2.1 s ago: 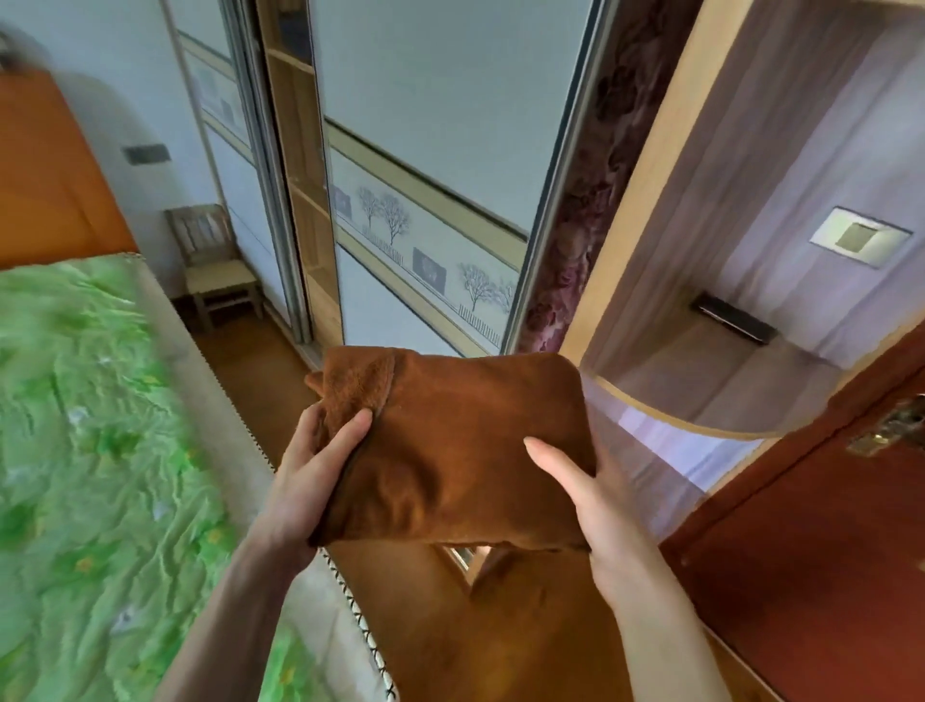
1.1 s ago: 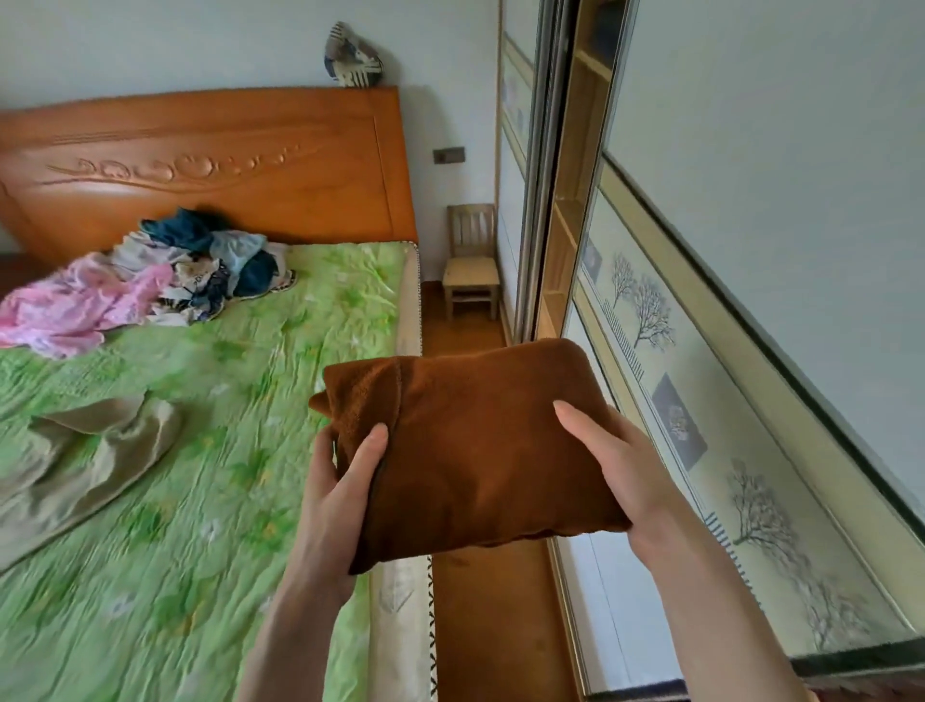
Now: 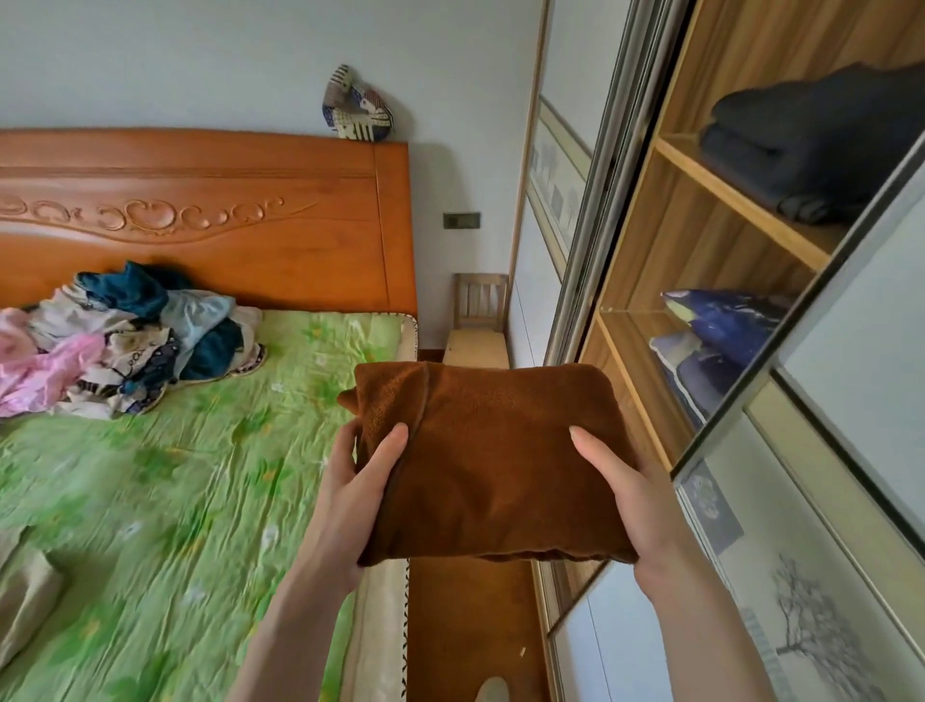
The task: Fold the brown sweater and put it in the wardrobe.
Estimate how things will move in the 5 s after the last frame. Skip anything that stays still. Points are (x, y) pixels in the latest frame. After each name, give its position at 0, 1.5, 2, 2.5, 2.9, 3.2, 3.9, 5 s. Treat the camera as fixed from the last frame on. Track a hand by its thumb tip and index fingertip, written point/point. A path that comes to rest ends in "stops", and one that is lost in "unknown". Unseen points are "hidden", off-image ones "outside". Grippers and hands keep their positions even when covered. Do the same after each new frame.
brown sweater: (488, 462) (578, 144) (705, 49) outside (871, 30) (873, 64) (858, 87) (762, 31)
right hand: (578, 426)/(582, 416) (625, 92)/(646, 117) unknown

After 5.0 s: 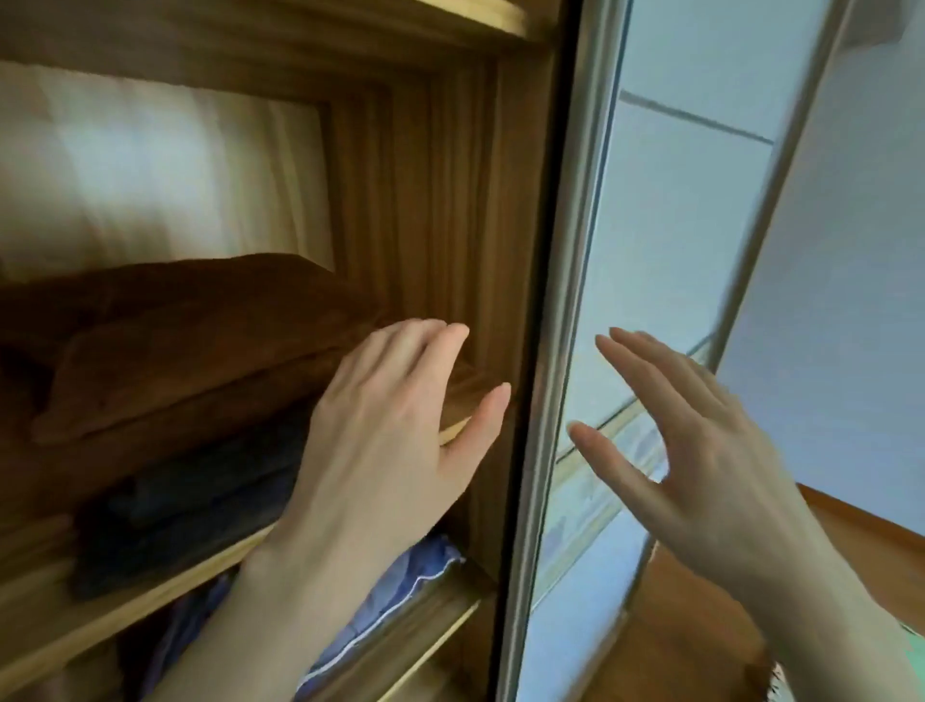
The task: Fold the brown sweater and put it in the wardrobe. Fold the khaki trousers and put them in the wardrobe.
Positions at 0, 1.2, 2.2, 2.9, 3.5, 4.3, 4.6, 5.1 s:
left hand: (496, 389)/(463, 339) (858, 430)/(833, 390) (876, 345)/(853, 331) (910, 333)/(899, 323) outside outside outside outside
right hand: (575, 429)/(595, 340) outside outside outside outside outside outside outside

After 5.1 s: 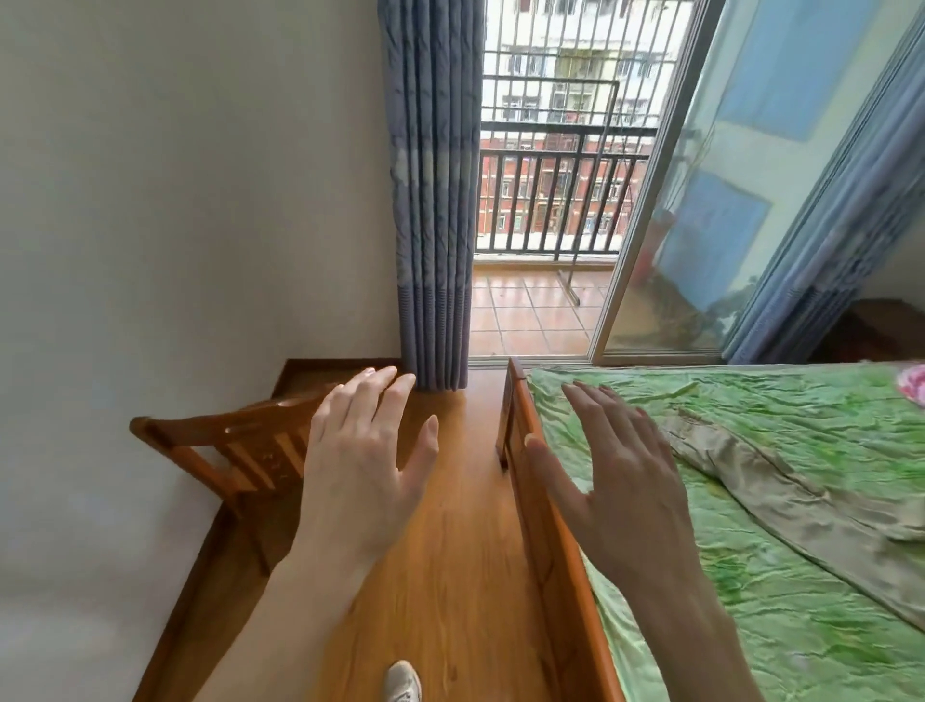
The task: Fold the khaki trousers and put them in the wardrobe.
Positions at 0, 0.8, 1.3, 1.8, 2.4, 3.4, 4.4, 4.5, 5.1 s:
left hand: (434, 420)/(409, 382) (462, 231)/(454, 219) (505, 181)/(499, 172) (524, 158)/(522, 151) (563, 145)/(566, 140) (730, 171)/(742, 166) (832, 251)/(852, 256) (817, 264)/(836, 270) (743, 366)/(753, 379)
right hand: (539, 440)/(567, 385) (497, 240)/(520, 227) (525, 183)/(543, 176) (546, 161)/(565, 157) (583, 148)/(603, 145) (728, 181)/(754, 180) (809, 251)/(821, 260) (793, 261)/(802, 272) (705, 366)/(709, 379)

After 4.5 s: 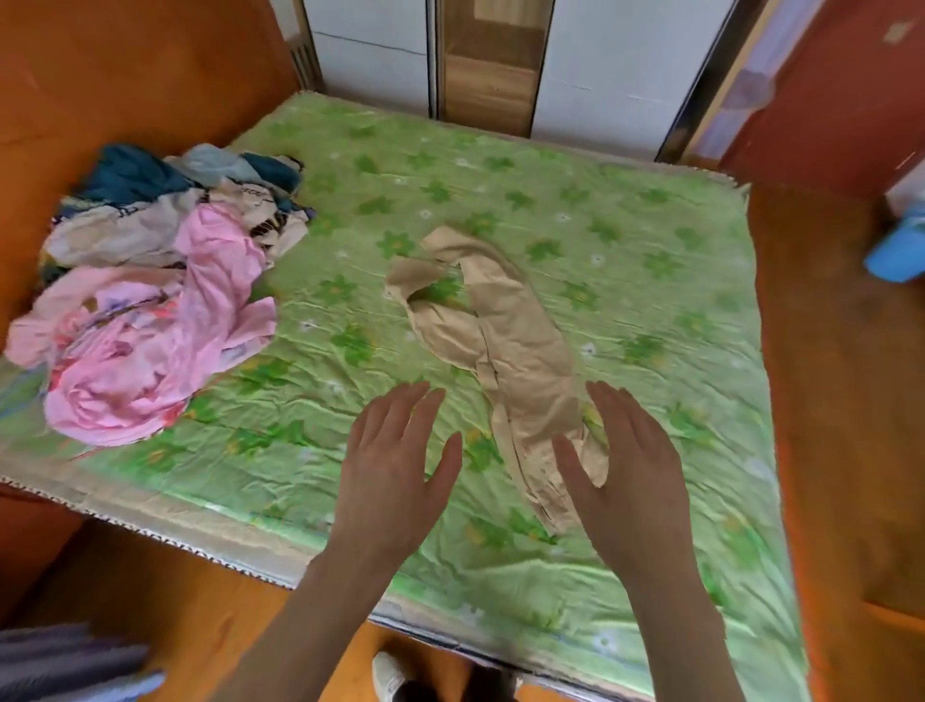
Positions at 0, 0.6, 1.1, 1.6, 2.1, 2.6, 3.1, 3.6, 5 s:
khaki trousers: (513, 355) (513, 355) (513, 355) (516, 378) (515, 362) (527, 366) (559, 314) (634, 209) (627, 270)
left hand: (450, 434)/(434, 397) (538, 462)/(529, 442) (565, 521)/(563, 484) (557, 469)/(556, 471) (561, 415)/(561, 413) (543, 308)/(546, 307) (523, 123)/(540, 113) outside outside
right hand: (559, 440)/(590, 392) (602, 490)/(616, 463) (600, 500)/(622, 478) (592, 479)/(616, 473) (562, 499)/(577, 497) (663, 429)/(677, 427) (735, 312)/(759, 320) outside outside

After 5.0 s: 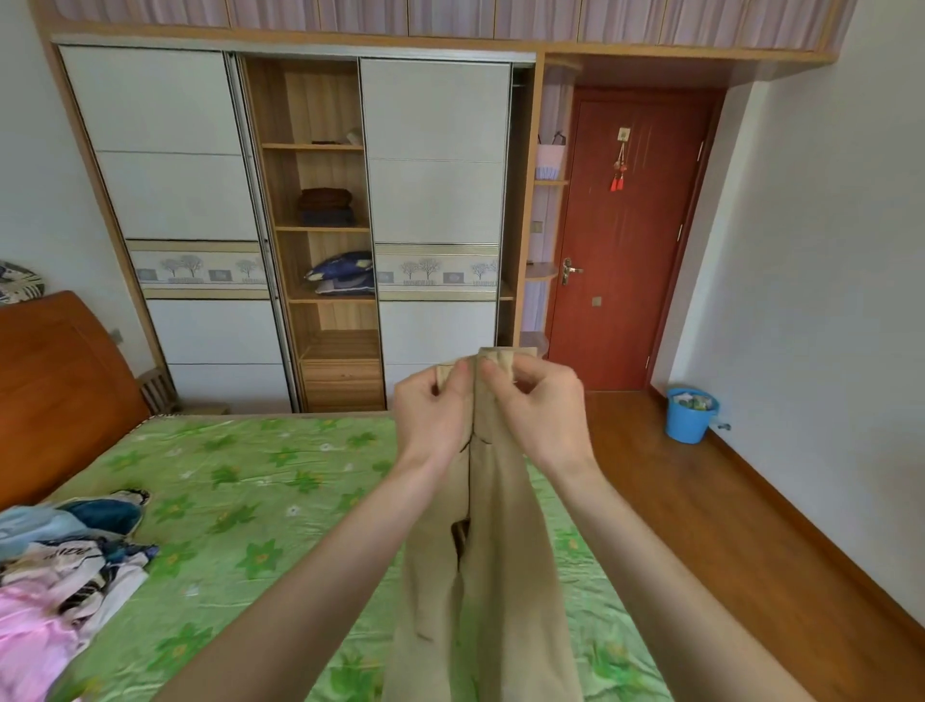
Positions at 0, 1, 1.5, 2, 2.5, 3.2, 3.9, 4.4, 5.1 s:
khaki trousers: (484, 543) (465, 525) (478, 529) (511, 543) (480, 496) (459, 273) (481, 607) outside outside
left hand: (462, 365)/(453, 396) (449, 365)/(435, 347) (445, 391)/(444, 376) (468, 436)/(465, 419) (404, 362)/(424, 345) (399, 176)/(407, 158) (425, 701)/(440, 691) outside outside
right hand: (484, 358)/(492, 398) (514, 391)/(517, 391) (512, 392)/(538, 396) (581, 451)/(549, 438) (515, 356)/(519, 355) (514, 157)/(513, 160) (532, 696)/outside outside outside

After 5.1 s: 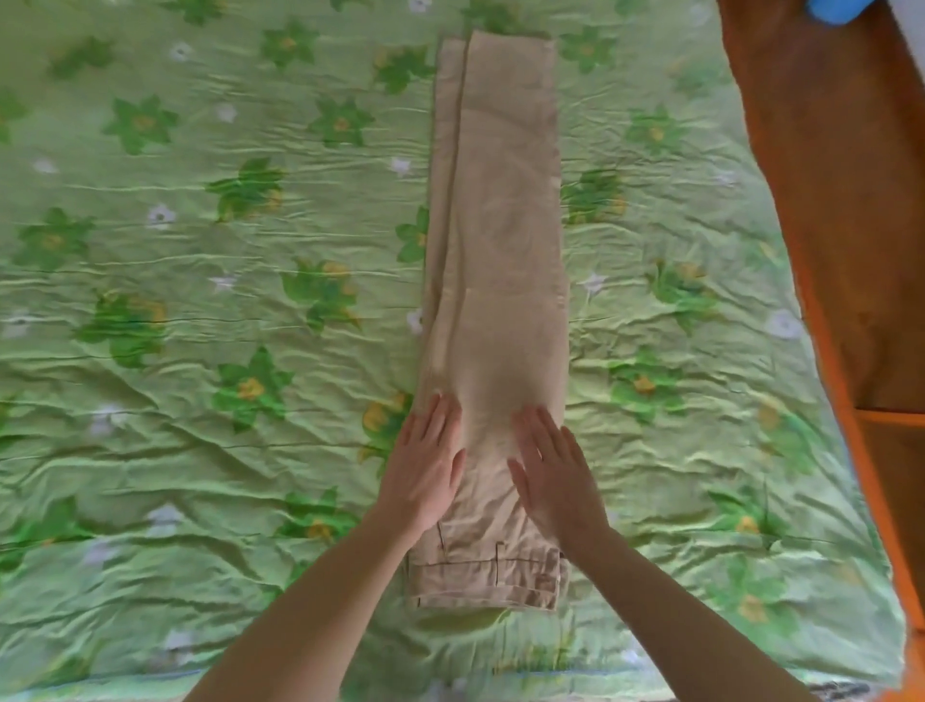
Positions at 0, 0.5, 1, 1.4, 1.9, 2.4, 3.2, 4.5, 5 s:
khaki trousers: (494, 340) (494, 340) (494, 340) (501, 313) (495, 304) (494, 303) (486, 305) (491, 331) (492, 336)
left hand: (464, 442)/(454, 398) (479, 381)/(460, 353) (468, 197)/(448, 191) (467, 128)/(463, 148) (438, 120)/(440, 132) (441, 146)/(439, 176) (447, 260)/(429, 267) unknown
right hand: (514, 457)/(521, 420) (496, 386)/(510, 357) (530, 207)/(554, 181) (545, 138)/(554, 141) (533, 120)/(532, 124) (532, 159)/(539, 160) (495, 296)/(503, 268) unknown

